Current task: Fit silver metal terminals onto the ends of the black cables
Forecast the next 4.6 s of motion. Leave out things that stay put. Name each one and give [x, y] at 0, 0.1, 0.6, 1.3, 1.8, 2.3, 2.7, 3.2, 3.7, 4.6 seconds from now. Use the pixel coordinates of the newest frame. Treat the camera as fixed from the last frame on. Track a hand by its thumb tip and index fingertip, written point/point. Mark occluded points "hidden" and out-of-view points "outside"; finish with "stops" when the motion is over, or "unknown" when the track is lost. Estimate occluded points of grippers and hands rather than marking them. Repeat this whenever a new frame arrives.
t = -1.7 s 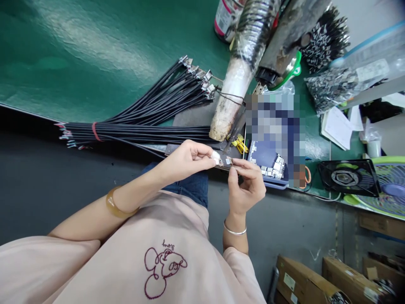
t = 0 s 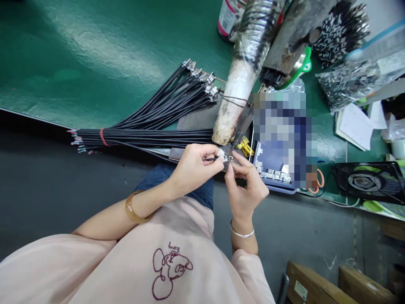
silver metal terminal: [229, 158] [229, 158] [229, 160] [229, 161] [229, 164] [225, 174] [227, 169] [227, 168] [229, 159] [222, 188]
thin solder wire: hidden hidden hidden hidden hidden [237, 176] [249, 178] [268, 180] [274, 178] [284, 175]
left hand: [220, 162]/[220, 167] [221, 161]/[221, 166] [222, 163]/[219, 169] [219, 162]/[218, 168] [220, 164]/[214, 172] [219, 176]/[212, 189] [217, 173]/[212, 183] [221, 171]/[218, 176] [223, 161]/[219, 167] [213, 189]/[216, 193]
right hand: [230, 168]/[229, 169] [229, 167]/[229, 166] [229, 168]/[229, 170] [227, 169]/[227, 170] [228, 171]/[227, 171] [242, 176]/[243, 174] [220, 174]/[222, 171] [259, 182]/[261, 176] [231, 168]/[231, 170] [289, 193]/[307, 185]

